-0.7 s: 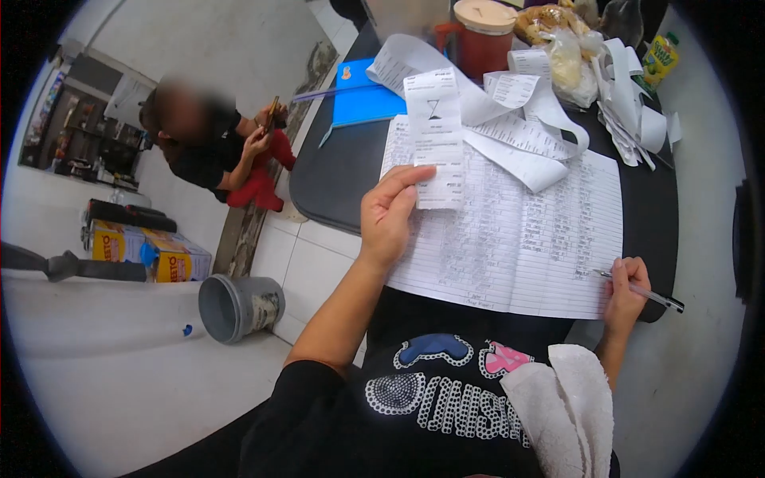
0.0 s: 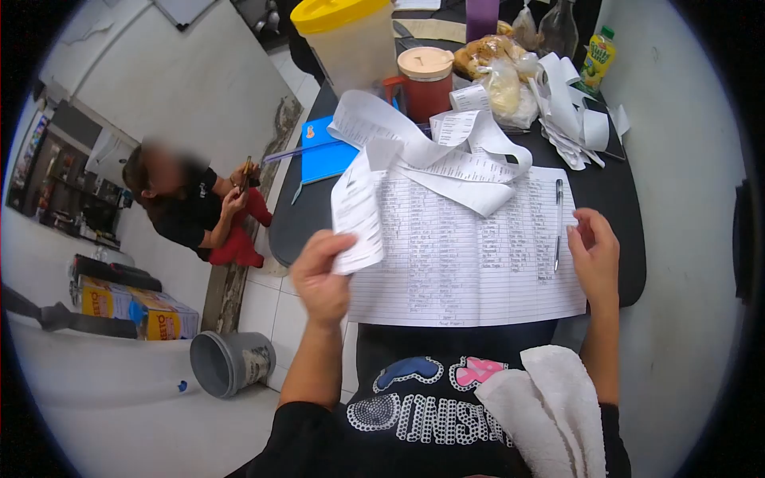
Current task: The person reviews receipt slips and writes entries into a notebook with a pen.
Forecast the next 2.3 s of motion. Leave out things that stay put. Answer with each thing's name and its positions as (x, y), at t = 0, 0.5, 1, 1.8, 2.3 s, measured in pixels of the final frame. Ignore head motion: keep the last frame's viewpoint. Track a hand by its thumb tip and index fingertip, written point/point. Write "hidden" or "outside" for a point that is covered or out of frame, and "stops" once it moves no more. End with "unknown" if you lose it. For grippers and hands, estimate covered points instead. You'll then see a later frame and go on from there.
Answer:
long white receipt strip: (365, 191) (344, 304) (379, 284) (393, 252) (362, 232)
left hand: (355, 254)/(351, 239) (143, 429)/(146, 426) (125, 469)/(109, 459) (357, 351)/(351, 347) (303, 399)/(302, 398)
right hand: (574, 232)/(579, 217) (402, 232)/(399, 243) (403, 174)/(390, 179) (380, 267)/(360, 252) (403, 185)/(383, 177)

